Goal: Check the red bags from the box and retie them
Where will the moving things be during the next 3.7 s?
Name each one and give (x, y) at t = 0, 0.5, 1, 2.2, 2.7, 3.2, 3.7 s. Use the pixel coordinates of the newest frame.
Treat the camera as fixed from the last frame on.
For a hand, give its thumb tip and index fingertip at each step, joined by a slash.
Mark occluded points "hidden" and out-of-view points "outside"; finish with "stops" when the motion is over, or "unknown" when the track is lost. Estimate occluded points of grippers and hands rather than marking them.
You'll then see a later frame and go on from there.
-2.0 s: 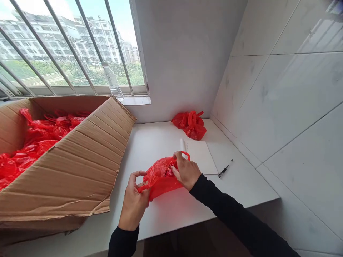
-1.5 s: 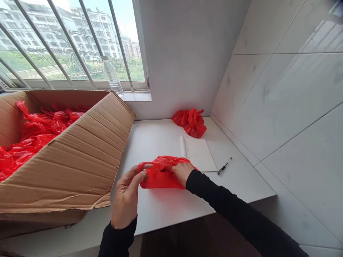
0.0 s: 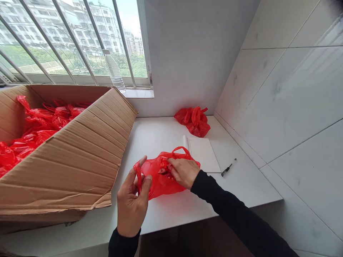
red plastic bag: (162, 178) (167, 173) (165, 175) (166, 193) (160, 194) (165, 193) (162, 190)
left hand: (152, 176)/(143, 159) (147, 173)/(136, 158) (144, 174)/(139, 160) (161, 159)/(161, 172) (153, 155)/(159, 162) (145, 175)/(156, 163) (136, 184)/(142, 166)

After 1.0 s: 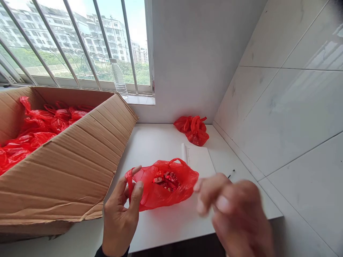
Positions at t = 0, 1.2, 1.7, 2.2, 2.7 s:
red plastic bag: (164, 186) (164, 206) (158, 207) (162, 206) (159, 202)
left hand: (143, 184)/(138, 169) (161, 170)/(161, 182) (154, 165)/(159, 172) (144, 185)/(155, 173) (133, 194)/(141, 175)
right hand: (198, 187)/(191, 164) (163, 170)/(150, 160) (159, 183)/(154, 177) (155, 181)/(150, 171) (174, 166)/(176, 173)

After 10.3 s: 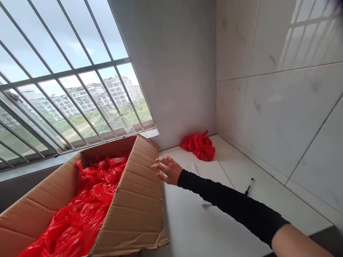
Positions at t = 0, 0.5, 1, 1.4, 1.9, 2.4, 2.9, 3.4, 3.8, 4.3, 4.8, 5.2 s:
red plastic bag: (204, 151) (203, 152) (188, 161) (183, 182) (183, 174) (180, 181) (184, 184) (181, 182) (185, 175) (180, 178) (183, 179) (185, 184)
right hand: (158, 175)/(154, 167) (204, 145)/(206, 144) (194, 158)/(193, 158) (189, 180)/(188, 180) (193, 170)/(190, 170) (188, 175)/(185, 172) (189, 175)/(188, 179) (187, 181)/(183, 178) unknown

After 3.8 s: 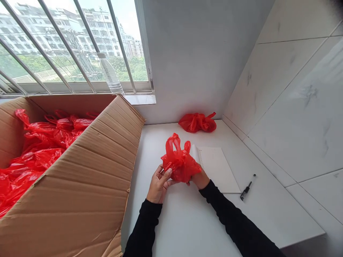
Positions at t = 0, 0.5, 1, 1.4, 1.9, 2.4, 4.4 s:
red plastic bag: (181, 164) (173, 167) (176, 169) (178, 176) (177, 175) (175, 181) (186, 208)
left hand: (172, 170)/(171, 164) (166, 171)/(160, 160) (162, 166)/(163, 166) (165, 166)/(163, 166) (159, 167)/(159, 166) (157, 176)/(160, 172) (173, 201)/(168, 195)

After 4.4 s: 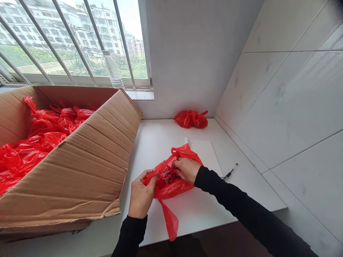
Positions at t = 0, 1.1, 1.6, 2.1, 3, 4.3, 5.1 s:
red plastic bag: (173, 177) (174, 180) (171, 181) (168, 175) (181, 191) (174, 188) (171, 190)
left hand: (163, 173)/(159, 172) (161, 170)/(161, 166) (157, 173)/(156, 165) (148, 174)/(141, 157) (167, 157)/(164, 159) (169, 149)/(171, 166) (158, 165)/(168, 156)
right hand: (178, 170)/(174, 168) (182, 187)/(182, 184) (175, 184)/(168, 178) (170, 170)/(169, 168) (169, 167)/(163, 155) (163, 147)/(161, 147) (164, 160)/(158, 163)

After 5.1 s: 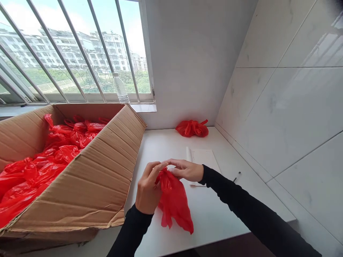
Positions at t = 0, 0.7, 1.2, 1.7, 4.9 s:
red plastic bag: (174, 199) (169, 193) (169, 195) (172, 207) (62, 96)
left hand: (162, 174)/(170, 166) (153, 183)/(159, 175) (150, 180)/(156, 190) (166, 190)/(165, 178) (42, 89)/(58, 89)
right hand: (167, 170)/(162, 173) (180, 163)/(177, 165) (184, 157)/(184, 165) (169, 192)/(166, 181) (163, 142)/(165, 143)

